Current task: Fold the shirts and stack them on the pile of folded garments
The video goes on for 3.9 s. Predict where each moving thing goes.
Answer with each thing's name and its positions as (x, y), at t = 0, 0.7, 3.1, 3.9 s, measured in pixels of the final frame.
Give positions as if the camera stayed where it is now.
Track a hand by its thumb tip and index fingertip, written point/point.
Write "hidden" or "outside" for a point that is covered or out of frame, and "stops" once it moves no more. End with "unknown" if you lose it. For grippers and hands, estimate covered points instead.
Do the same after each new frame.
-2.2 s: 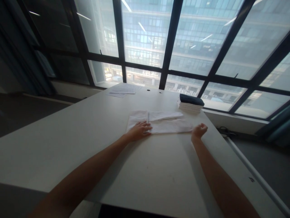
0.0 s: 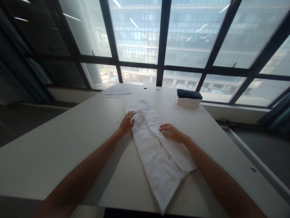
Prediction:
white long-sleeved shirt: (153, 139) (153, 135) (160, 129) (158, 129)
left hand: (134, 119)/(136, 112) (150, 129)/(147, 123) (152, 130)/(154, 125) (150, 130)/(152, 123)
right hand: (163, 133)/(159, 131) (156, 136)/(156, 128) unknown

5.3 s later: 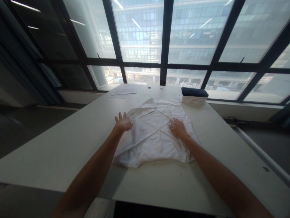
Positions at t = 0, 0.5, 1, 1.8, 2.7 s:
white long-sleeved shirt: (156, 128) (156, 127) (154, 128) (157, 125) (160, 122)
left hand: (134, 124)/(131, 122) (138, 112)/(140, 109) unknown

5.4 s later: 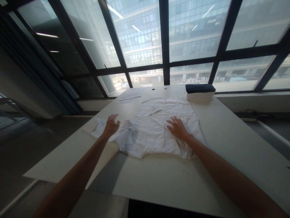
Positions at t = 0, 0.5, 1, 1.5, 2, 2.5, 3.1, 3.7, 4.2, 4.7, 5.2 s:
left hand: (118, 121)/(118, 115) (152, 126)/(155, 123) (153, 126)/(155, 122) (152, 126)/(154, 122) (153, 126)/(155, 122) (149, 131)/(150, 125) (145, 126)/(146, 123) (151, 133)/(152, 129) (152, 131)/(157, 129) (160, 141)/(163, 131) (160, 141)/(163, 132)
right hand: (168, 126)/(167, 121) (167, 120)/(169, 116) (231, 122)/(236, 119) (202, 120)/(203, 120) (250, 115)/(254, 112) (179, 136)/(181, 128) (175, 127)/(175, 123) (170, 132)/(167, 124) (168, 128)/(165, 126) (160, 141)/(161, 130) (185, 123)/(187, 118)

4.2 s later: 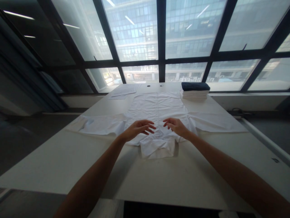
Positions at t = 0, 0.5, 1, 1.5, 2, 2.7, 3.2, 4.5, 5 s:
left hand: (150, 128)/(155, 126) (157, 139)/(160, 129) (157, 138)/(160, 129) (157, 139)/(160, 129) (160, 145)/(167, 138) (152, 131)/(154, 125) (151, 131)/(153, 125) (142, 125)/(141, 120) (144, 124)/(144, 120)
right hand: (166, 125)/(162, 124) (157, 138)/(158, 127) (181, 121)/(183, 116) (185, 122)/(187, 116) (166, 139)/(160, 129) (170, 134)/(165, 128) (170, 134)/(166, 128) stops

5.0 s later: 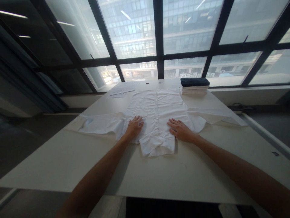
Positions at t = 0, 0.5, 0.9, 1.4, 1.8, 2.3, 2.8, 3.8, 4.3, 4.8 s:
left hand: (143, 122)/(143, 118) (143, 123)/(143, 118) (148, 126)/(150, 120) (143, 122)/(142, 117) (152, 126)/(154, 120) (151, 126)/(152, 119) (151, 126)/(153, 120) (150, 125)/(152, 120) (147, 124)/(148, 118) (141, 121)/(142, 117)
right hand: (170, 130)/(167, 124) (171, 130)/(167, 123) (170, 130)/(167, 124) (173, 126)/(172, 120) (157, 123)/(155, 116) (175, 112)/(178, 107) (170, 114)/(170, 110) (164, 120)/(164, 115) (166, 119)/(166, 114) (168, 118)/(168, 113)

